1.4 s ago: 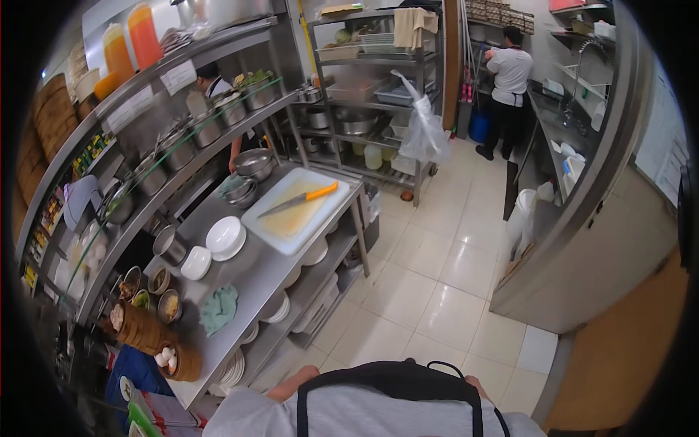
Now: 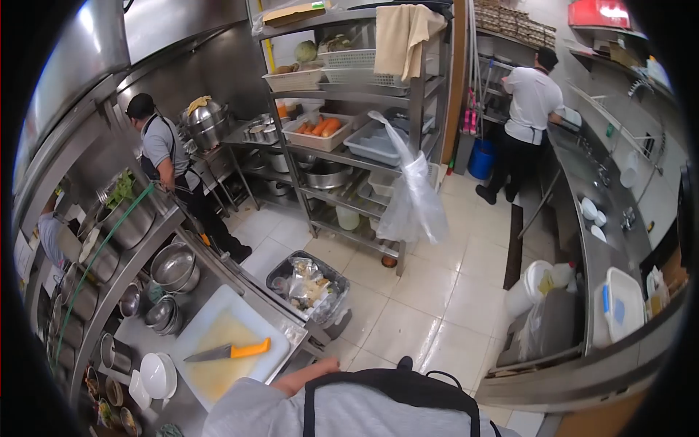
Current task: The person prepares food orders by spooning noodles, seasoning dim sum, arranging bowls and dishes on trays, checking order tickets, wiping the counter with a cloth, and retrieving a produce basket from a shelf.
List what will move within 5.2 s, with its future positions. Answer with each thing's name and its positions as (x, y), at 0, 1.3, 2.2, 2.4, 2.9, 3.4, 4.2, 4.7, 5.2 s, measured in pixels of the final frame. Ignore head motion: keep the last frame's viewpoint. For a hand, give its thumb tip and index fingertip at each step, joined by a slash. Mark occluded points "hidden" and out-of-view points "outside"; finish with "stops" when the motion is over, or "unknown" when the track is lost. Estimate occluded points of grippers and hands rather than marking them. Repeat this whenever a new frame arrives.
white perforated basket of green citrus: (352, 60) (352, 60) (359, 63) (363, 59) (357, 65) (404, 59) hidden hidden hidden
left hand: (339, 368)/(337, 365) (341, 204)/(339, 205) (353, 52)/(350, 45) (351, 42)/(347, 42) (350, 52)/(349, 48) (378, 130)/(375, 128) (440, 378)/(432, 375) outside outside
right hand: (473, 411)/(475, 410) (435, 246)/(439, 250) (402, 193)/(404, 197) (407, 193)/(410, 197) (458, 214)/(459, 220) (489, 233)/(493, 235) (418, 290)/(416, 289) (382, 342)/(382, 340) (316, 410)/(318, 407)

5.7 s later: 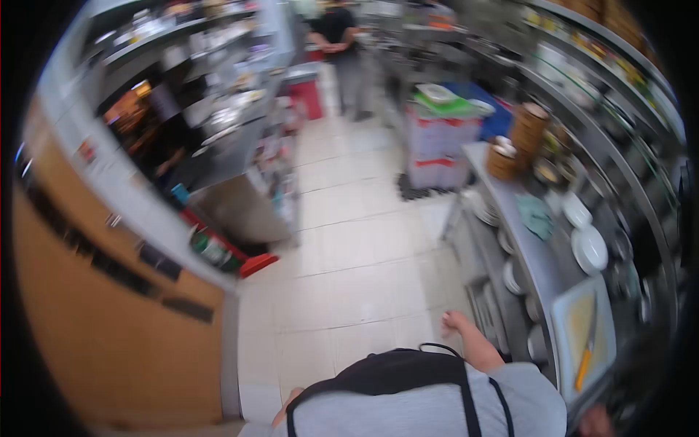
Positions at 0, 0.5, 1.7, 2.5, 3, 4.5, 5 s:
left hand: (308, 391)/(306, 392) (332, 270)/(331, 271) (301, 171)/(299, 173) (282, 154)/(280, 157) (293, 123)/(291, 127) (283, 94)/(281, 97) (282, 86)/(281, 88)
right hand: (441, 314)/(442, 314) (472, 323)/(474, 323) (402, 200)/(409, 202) (336, 113)/(338, 115) (357, 109)/(360, 111) (281, 74)/(281, 75) (285, 68)/(284, 69)

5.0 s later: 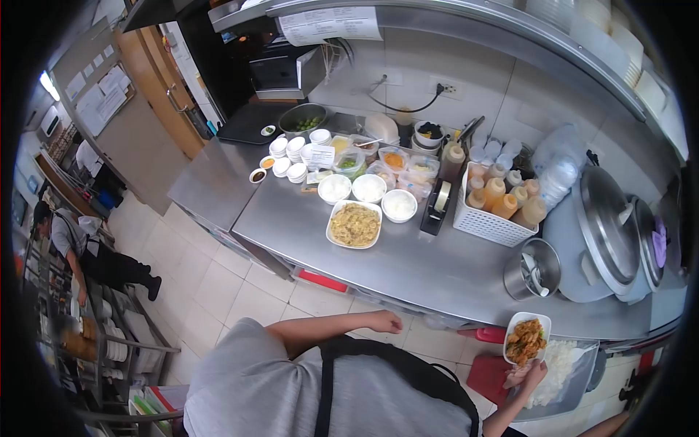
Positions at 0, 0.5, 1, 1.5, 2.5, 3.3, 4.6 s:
white square dish of fried chicken: (526, 340) (355, 292) (287, 238) (306, 219) (306, 220) (306, 220) (262, 208)
pink cloth: (518, 375) (396, 329) (421, 269) (358, 268) (445, 268) stops
left hand: (397, 330)/(400, 325) (320, 285)/(334, 271) (265, 246)/(273, 239) (287, 232)/(291, 225) (285, 209)/(288, 212) (265, 222)/(266, 219) (245, 215)/(252, 213)
right hand: (536, 356)/(533, 355) (392, 303)/(392, 296) (411, 255)/(417, 250) (353, 283)/(347, 268) (460, 337)/(460, 336) (482, 335)/(475, 338) (370, 237)/(369, 237)

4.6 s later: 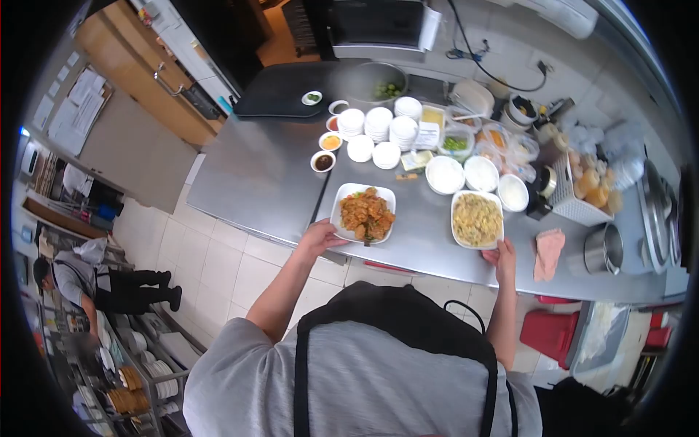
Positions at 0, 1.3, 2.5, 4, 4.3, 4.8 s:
white square dish of fried chicken: (364, 214) (262, 86) stops
white square dish of fried rice: (477, 220) (292, 112) (283, 96) stops
left hand: (336, 226)/(342, 220) (253, 109)/(244, 109) (271, 157)/(273, 157) (395, 233)/(393, 226) (395, 237)/(393, 231) (396, 241)/(395, 235)
right hand: (501, 236)/(495, 234) (311, 113)/(312, 112) (379, 111)/(383, 112) (552, 29)/outside (545, 31)/outside (553, 43)/(540, 22)

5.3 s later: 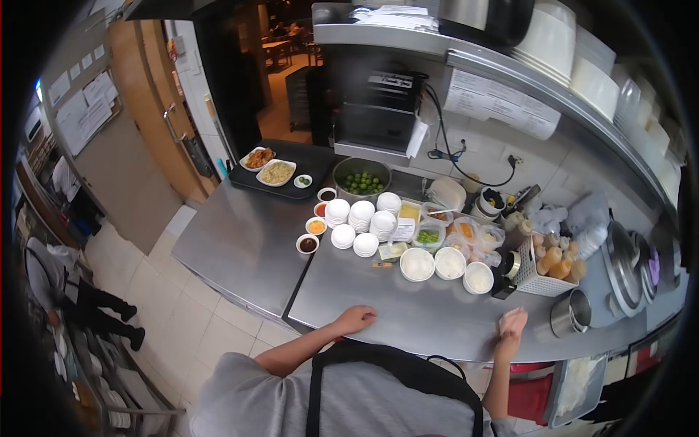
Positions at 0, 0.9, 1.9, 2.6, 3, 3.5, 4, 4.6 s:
pink cloth: (512, 321) (359, 287) (500, 335) (424, 332) (533, 344) (471, 335) (499, 329) (499, 329)
small wooden clothespin: (383, 264) (383, 264) (387, 269) (403, 320) (414, 332) (448, 341) (463, 361) (454, 373)
left hand: (375, 317)/(375, 312) (321, 314)/(321, 309) (382, 273)/(381, 269) (405, 326)/(402, 326) (418, 337)/(415, 335) (450, 344)/(448, 344) (461, 363)/(460, 364) (331, 370)/(321, 367)
right hand: (501, 332)/(507, 324) (351, 292)/(354, 271) (504, 326)/(517, 316) (440, 342)/(445, 327) (548, 335)/(557, 332) (493, 333)/(493, 324) (472, 361)/(466, 358) (452, 377)/(450, 373)

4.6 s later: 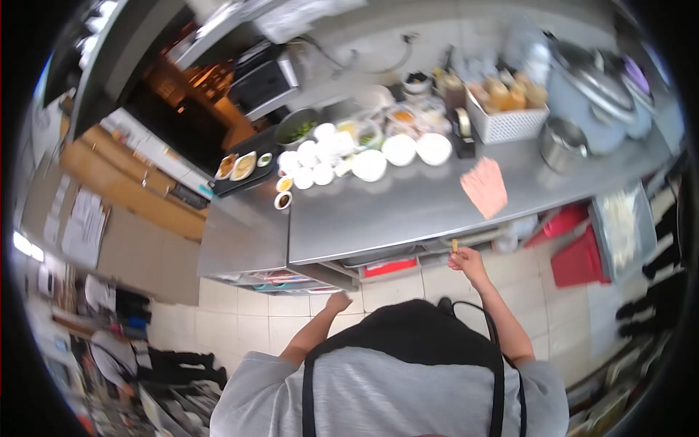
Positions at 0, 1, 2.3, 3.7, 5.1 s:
small wooden clothespin: (454, 247) (324, 216) hidden hidden (298, 250)
left hand: (353, 297)/(345, 300) (344, 384)/(343, 387) (356, 391)/(356, 394) (346, 390)/(346, 393) (313, 354)/(313, 356)
right hand: (451, 250)/(449, 248) (327, 225)/(319, 213) (340, 221)/(342, 220) (310, 270)/(300, 260) (298, 254)/(289, 247)

